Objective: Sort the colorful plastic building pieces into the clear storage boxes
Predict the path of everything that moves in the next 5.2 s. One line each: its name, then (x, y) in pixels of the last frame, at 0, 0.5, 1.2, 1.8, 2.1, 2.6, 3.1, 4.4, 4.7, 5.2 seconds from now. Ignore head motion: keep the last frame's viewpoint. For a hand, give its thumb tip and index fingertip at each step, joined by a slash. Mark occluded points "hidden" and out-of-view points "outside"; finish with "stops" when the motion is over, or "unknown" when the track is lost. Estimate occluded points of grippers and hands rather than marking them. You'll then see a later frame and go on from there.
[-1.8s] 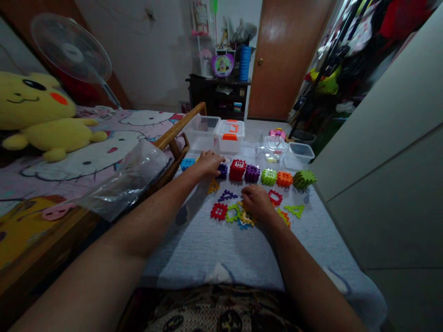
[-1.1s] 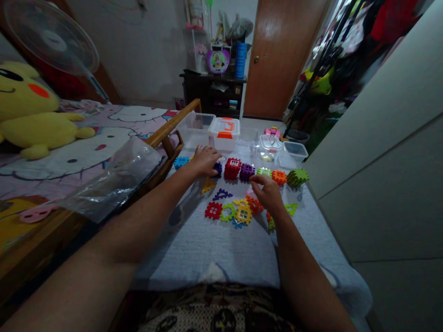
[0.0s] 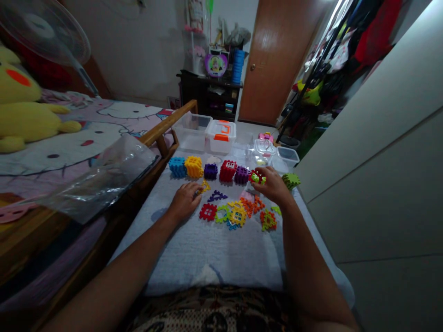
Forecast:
red square frame piece: (257, 176) (229, 164) stops
orange square piece: (268, 220) (268, 220) (268, 220) (268, 220) (268, 220) (268, 220) (268, 220) (269, 215) (269, 215) (274, 177)
lime green triangle piece: (267, 220) (267, 220) (267, 220) (267, 220) (267, 220) (265, 221) (253, 226) stops
right hand: (254, 183)/(253, 172) (230, 172)/(229, 158) (230, 173)/(227, 156) (259, 202)/(256, 198) (251, 201)/(247, 196) (269, 227)/(259, 210) (265, 226)/(257, 211) (267, 219)/(269, 213) (267, 220)/(267, 213) (276, 181)/(275, 169)

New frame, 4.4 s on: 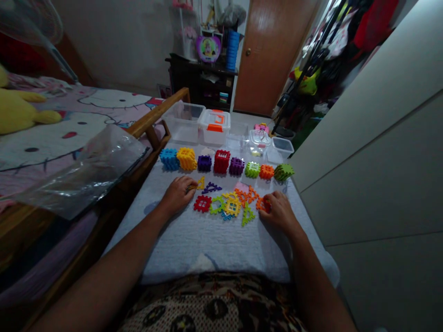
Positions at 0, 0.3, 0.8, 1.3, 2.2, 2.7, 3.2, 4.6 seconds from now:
red square window piece: (203, 204) (203, 204) (203, 204) (203, 204) (218, 172) (223, 154) stops
orange square piece: (263, 205) (263, 205) (268, 168) stops
right hand: (261, 209)/(263, 204) (261, 210)/(261, 203) (270, 172)/(270, 160) (262, 175)/(260, 164) (218, 179)/(216, 169) (223, 158)/(224, 150) (244, 182)/(240, 180) (239, 219)/(236, 205)

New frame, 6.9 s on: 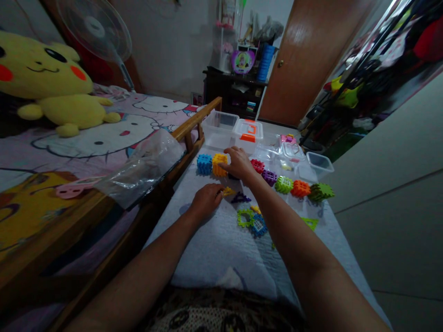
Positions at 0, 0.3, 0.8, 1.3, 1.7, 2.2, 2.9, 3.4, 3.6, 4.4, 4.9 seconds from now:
lime green square frame piece: (245, 219) (245, 219) (255, 206) (284, 211) (284, 211) (290, 182) (286, 182) stops
blue square piece: (258, 226) (258, 226) (258, 226) (258, 226) (258, 226) (258, 226) (256, 223) (244, 219) (243, 219) (246, 220) (208, 160)
left hand: (222, 194)/(225, 192) (222, 193)/(225, 187) (224, 195)/(224, 188) (225, 198)/(225, 192) (225, 197)/(224, 192) (225, 197)/(225, 192) (225, 198)/(225, 192) (228, 195)/(231, 192) (234, 200)/(237, 196) (240, 227)/(248, 219) (206, 168)/(213, 155)
right hand: (220, 164)/(223, 154) (251, 192)/(248, 191) (256, 209)/(256, 214) (290, 208)/(285, 207) (282, 219)/(281, 206) (290, 191)/(290, 179) (252, 231)/(261, 218) (249, 216)/(244, 219) (250, 210)/(244, 207) (300, 206)/(294, 205) (298, 207)/(293, 205)

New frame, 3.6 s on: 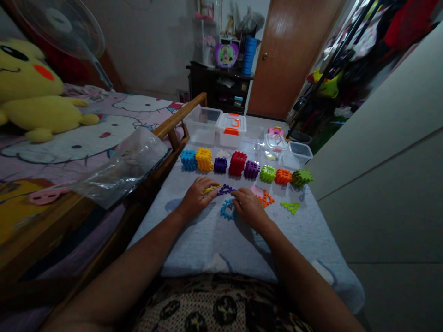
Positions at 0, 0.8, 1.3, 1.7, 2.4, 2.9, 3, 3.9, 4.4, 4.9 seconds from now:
blue square piece: (228, 209) (231, 210) (191, 155) stops
left hand: (218, 191)/(220, 188) (226, 216)/(233, 209) (189, 163)/(196, 150) (186, 159)/(193, 150) (225, 199)/(234, 194) (249, 198)/(252, 198) (249, 199)/(250, 200) (253, 193)/(258, 192) (252, 201)/(250, 197) (257, 204)/(252, 192)
right hand: (234, 200)/(229, 198) (280, 192)/(276, 192) (279, 193)/(276, 192) (279, 194)/(275, 193) (271, 205)/(264, 193) (273, 200)/(268, 190) (272, 200)/(268, 190) (268, 198)/(268, 189) (270, 200)/(266, 195) (265, 201)/(265, 200)

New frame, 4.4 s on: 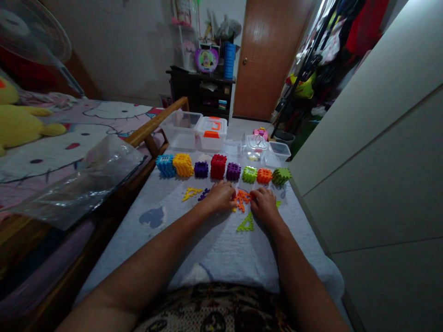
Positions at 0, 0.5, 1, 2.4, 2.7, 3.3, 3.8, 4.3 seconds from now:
orange triangle piece: (244, 196) (243, 196) (242, 197) (265, 169) stops
orange triangle piece: (241, 201) (241, 198) (241, 199) (264, 171) stops
left hand: (235, 203)/(233, 200) (240, 206)/(234, 194) (208, 201)/(207, 192) (197, 195)/(198, 189) (198, 195)/(198, 189) (198, 196)/(198, 190) (198, 196)/(198, 189) (196, 200)/(195, 190)
right hand: (253, 200)/(250, 196) (248, 202)/(247, 201) (248, 205)/(249, 205) (274, 177)/(273, 179) (273, 176)/(272, 177) (270, 177)/(271, 177) (271, 177)/(271, 177) (273, 210)/(271, 201)

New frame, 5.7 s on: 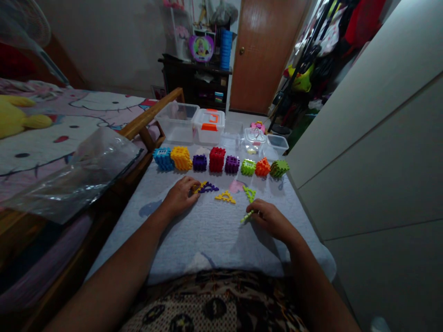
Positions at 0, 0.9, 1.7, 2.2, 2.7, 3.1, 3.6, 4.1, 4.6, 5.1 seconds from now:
lime green triangle piece: (247, 217) (252, 197) (248, 191) (248, 191) (249, 188) (251, 160) (249, 162) stops
lime green triangle piece: (249, 194) (249, 189) (246, 189) (246, 189) (247, 186) (250, 159) (248, 161) (248, 165) stops
left hand: (200, 193)/(202, 188) (199, 194)/(202, 188) (199, 194)/(202, 188) (199, 194)/(202, 187) (199, 194)/(202, 188) (199, 194)/(202, 188) (199, 195)/(202, 188) (198, 194)/(198, 185) (197, 198)/(197, 184) (187, 197)/(195, 182)
right hand: (255, 215)/(246, 214) (253, 195)/(257, 191) (248, 195)/(249, 188) (252, 199)/(254, 199) (254, 195)/(255, 196) (254, 168)/(254, 170) (251, 167)/(253, 170) (232, 197)/(231, 191) stops

